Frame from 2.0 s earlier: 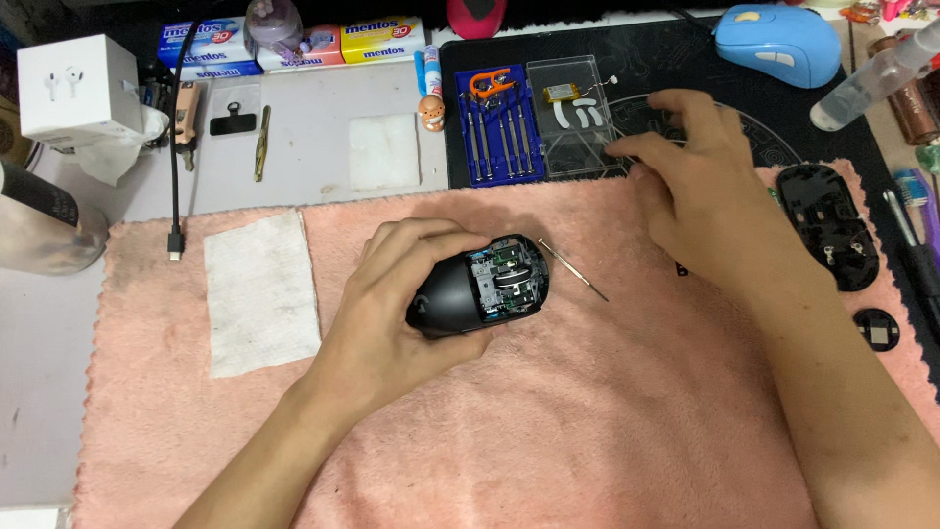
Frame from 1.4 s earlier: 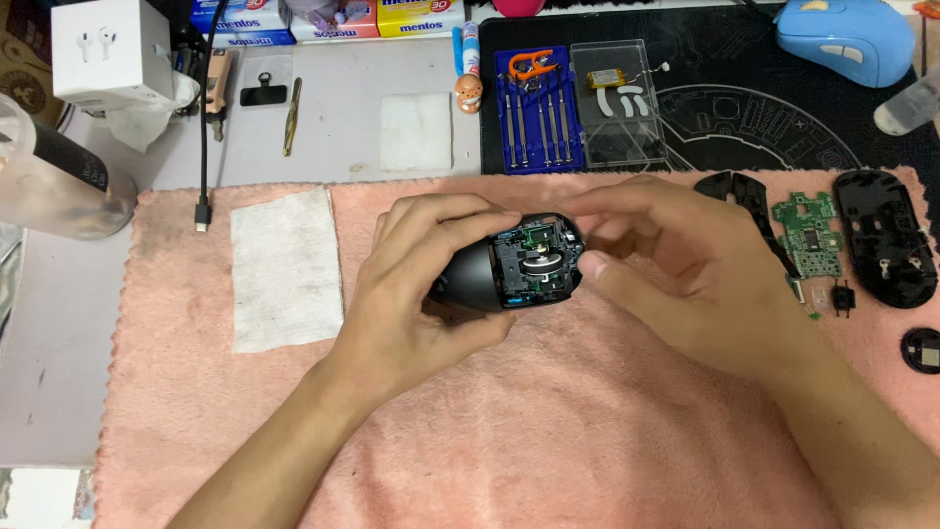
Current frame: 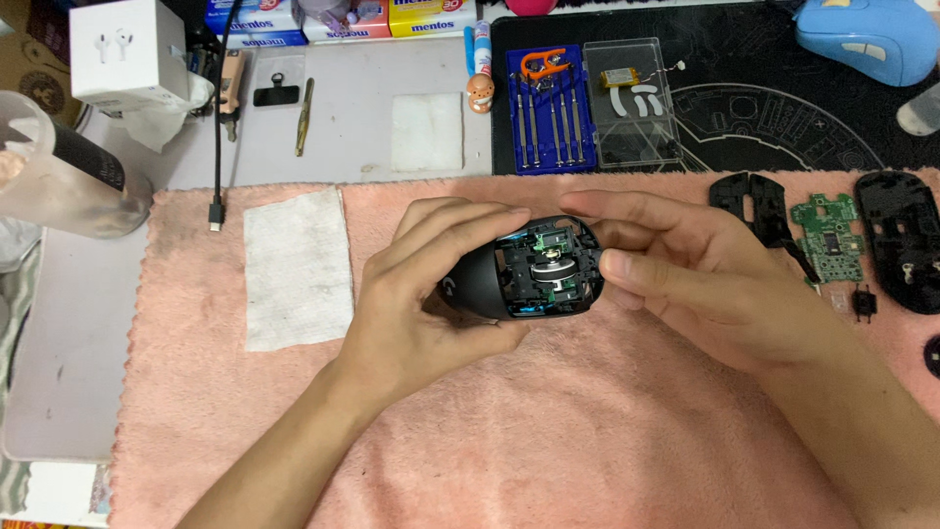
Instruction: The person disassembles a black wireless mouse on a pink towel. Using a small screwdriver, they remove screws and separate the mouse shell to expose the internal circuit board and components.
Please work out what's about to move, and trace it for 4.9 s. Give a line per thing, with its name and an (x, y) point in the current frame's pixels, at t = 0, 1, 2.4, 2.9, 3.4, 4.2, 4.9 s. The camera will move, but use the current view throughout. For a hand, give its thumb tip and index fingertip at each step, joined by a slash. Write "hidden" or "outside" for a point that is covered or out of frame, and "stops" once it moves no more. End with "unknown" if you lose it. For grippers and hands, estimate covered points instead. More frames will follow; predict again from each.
black wireless mouse shell: (521, 269) (491, 242) (505, 278) (513, 274) (513, 272) (503, 269) (504, 269)
small silver screwdriver: (624, 270) (624, 270) (598, 306) (597, 281) (594, 280) (595, 320) (576, 351)
small black side button: hidden hidden (519, 309) (528, 315) (539, 325) hidden hidden
small black side button: hidden hidden (522, 281) (534, 289) (534, 288) (520, 265) (571, 263)
left hand: (538, 315)/(524, 220) (507, 273)/(481, 178) (556, 344)/(521, 202) (563, 348)/(531, 203) (560, 342)/(526, 188) (549, 321)/(518, 194) (552, 321)/(516, 202)
right hand: (608, 267)/(563, 201) (642, 218)/(628, 201) (610, 276)/(599, 279) (590, 295)/(610, 274) (592, 290)/(581, 288) (583, 322)/(577, 317) (568, 340)/(569, 340)

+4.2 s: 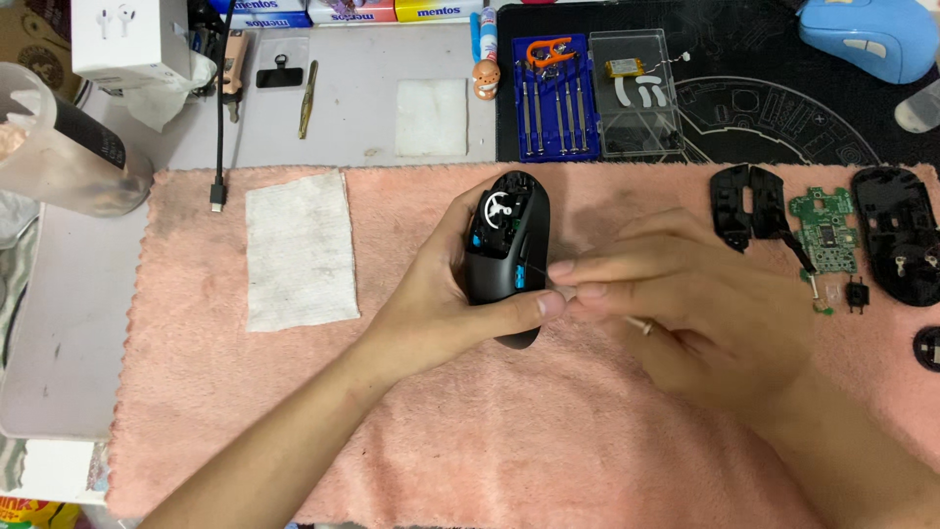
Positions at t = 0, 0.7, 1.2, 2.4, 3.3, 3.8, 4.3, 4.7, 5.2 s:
black wireless mouse shell: (508, 253) (509, 253) (496, 241) (491, 233) (492, 237) (493, 238) (495, 239) (497, 246) (505, 264)
small silver screwdriver: (599, 303) (580, 332) hidden (662, 353) (662, 353) (662, 353) (662, 353) (645, 355) (660, 369)
small black side button: hidden hidden (601, 283) (609, 248) (685, 187) stops
small black side button: (524, 250) (575, 248) (613, 247) hidden (703, 166) (688, 187) stops
left hand: (553, 303)/(524, 179) (556, 304)/(523, 187) (547, 286)/(505, 163) (545, 267)/(497, 157) (545, 271)/(500, 159) (545, 272)/(497, 162) (547, 274)/(501, 161) (540, 276)/(501, 161) (491, 217)/(535, 216)
right hand: (588, 305)/(582, 299) (573, 321)/(574, 321) (634, 221)/(629, 207) (620, 254)/(610, 250) (712, 176)/(704, 158) (684, 201)/(681, 174) (697, 191)/(683, 175) (626, 378)/(628, 390) (660, 343)/(621, 356)

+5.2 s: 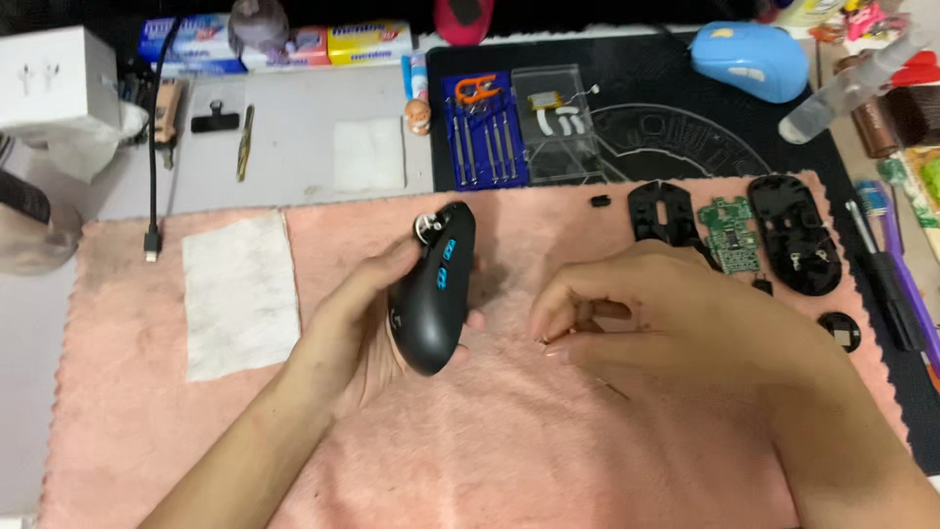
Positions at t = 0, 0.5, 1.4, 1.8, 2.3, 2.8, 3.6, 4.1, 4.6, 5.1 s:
black wireless mouse shell: (433, 287) (433, 279) (480, 292) (476, 276) (471, 270) (468, 292) (466, 300) (467, 303) (485, 318) (424, 264)
small silver screwdriver: (585, 370) (581, 257) (555, 262) (549, 270) (548, 277) (559, 301) (530, 319) (533, 314) (564, 284) (563, 298)
small black side button: hidden hidden (485, 291) (492, 303) (501, 321) (490, 371) stops
small black side button: hidden hidden hidden hidden hidden (470, 256) (472, 265) (474, 268) (501, 265) (491, 315)
left hand: (413, 244)/(459, 239) (397, 229)/(481, 227) (484, 339)/(464, 207) (493, 340)/(461, 213) (485, 329)/(444, 199) (459, 301)/(457, 205) (461, 313)/(463, 217) (463, 316)/(465, 217) (482, 333)/(486, 239) (422, 265)/(408, 181)
right hand: (579, 346)/(548, 362) (584, 230)/(594, 255) (531, 271)/(515, 265) (529, 275)/(522, 278) (534, 273)/(523, 297) (526, 292)/(521, 285) (511, 313)/(498, 302) (519, 309)/(502, 298) (547, 279)/(541, 266) (555, 275)/(578, 300)

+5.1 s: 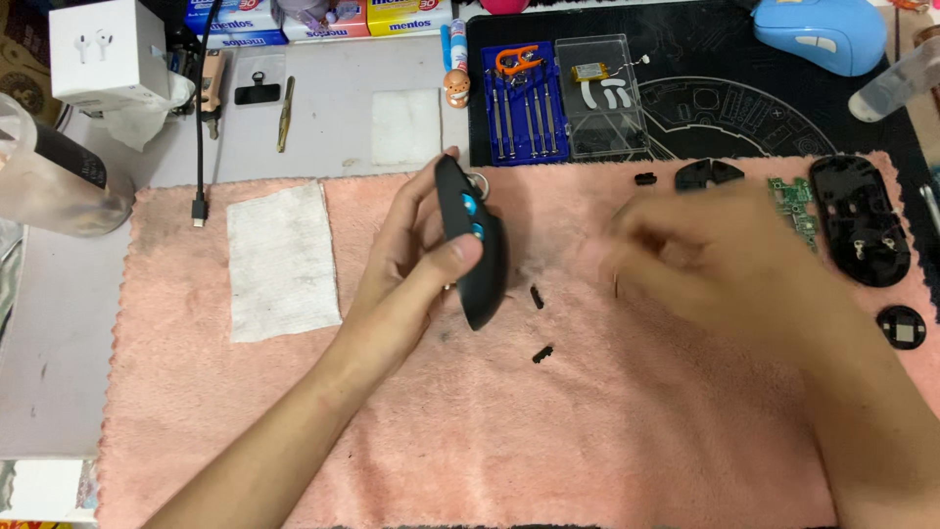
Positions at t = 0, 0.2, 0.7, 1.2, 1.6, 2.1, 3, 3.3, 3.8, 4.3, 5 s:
black wireless mouse shell: (473, 241) (459, 234) (457, 231) (460, 233) (459, 233) (461, 235) (463, 234) (498, 256) (502, 284) (511, 304) (520, 285)
small silver screwdriver: (615, 282) (618, 312) (624, 378) stops
small black side button: (542, 354) (542, 354) (536, 342) (528, 299) (529, 314) (665, 194) (657, 190) (655, 189) (652, 182) (652, 182) hidden
small black side button: (536, 297) (536, 297) (536, 297) hidden hidden hidden (657, 196) (656, 193) (656, 185) hidden hidden
left hand: (472, 241)/(458, 155) (460, 235)/(437, 144) (458, 230)/(436, 145) (458, 232)/(440, 146) (460, 232)/(439, 150) (464, 233)/(445, 148) (468, 234)/(447, 147) (507, 285)/(483, 154) (491, 330)/(528, 191) (476, 333)/(544, 231) (472, 310)/(530, 231)
right hand: (608, 257)/(631, 284) (602, 339)/(613, 358) (561, 341)/(553, 349) (528, 304)/(533, 294) (534, 310)/(530, 311) (674, 203)/(671, 193) (663, 204)/(666, 186) (658, 197)/(661, 184) (565, 274)/(567, 261) (533, 284)/(543, 243) (542, 275)/(568, 244)

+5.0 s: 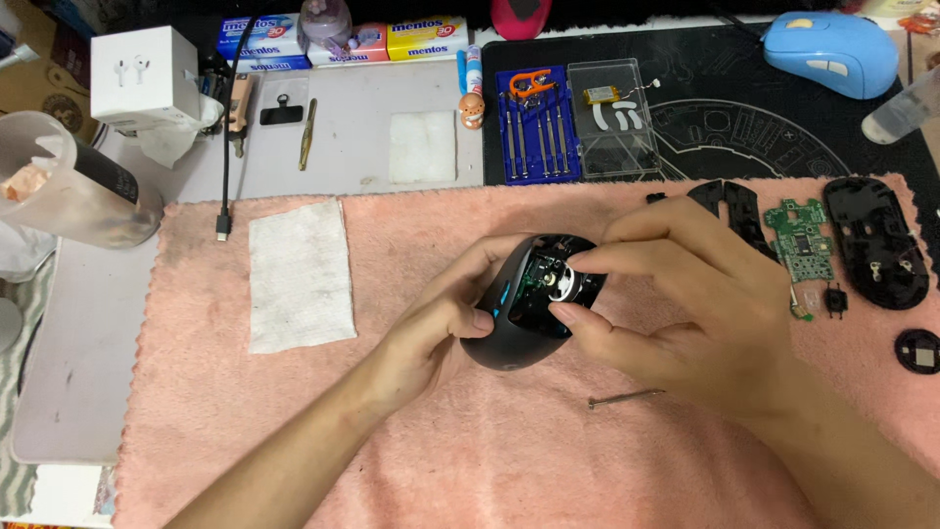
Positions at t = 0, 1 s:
black wireless mouse shell: (532, 301) (529, 275)
left hand: (485, 324)/(542, 249) (490, 268)/(545, 254)
right hand: (554, 291)/(579, 262) (561, 269)/(593, 233)

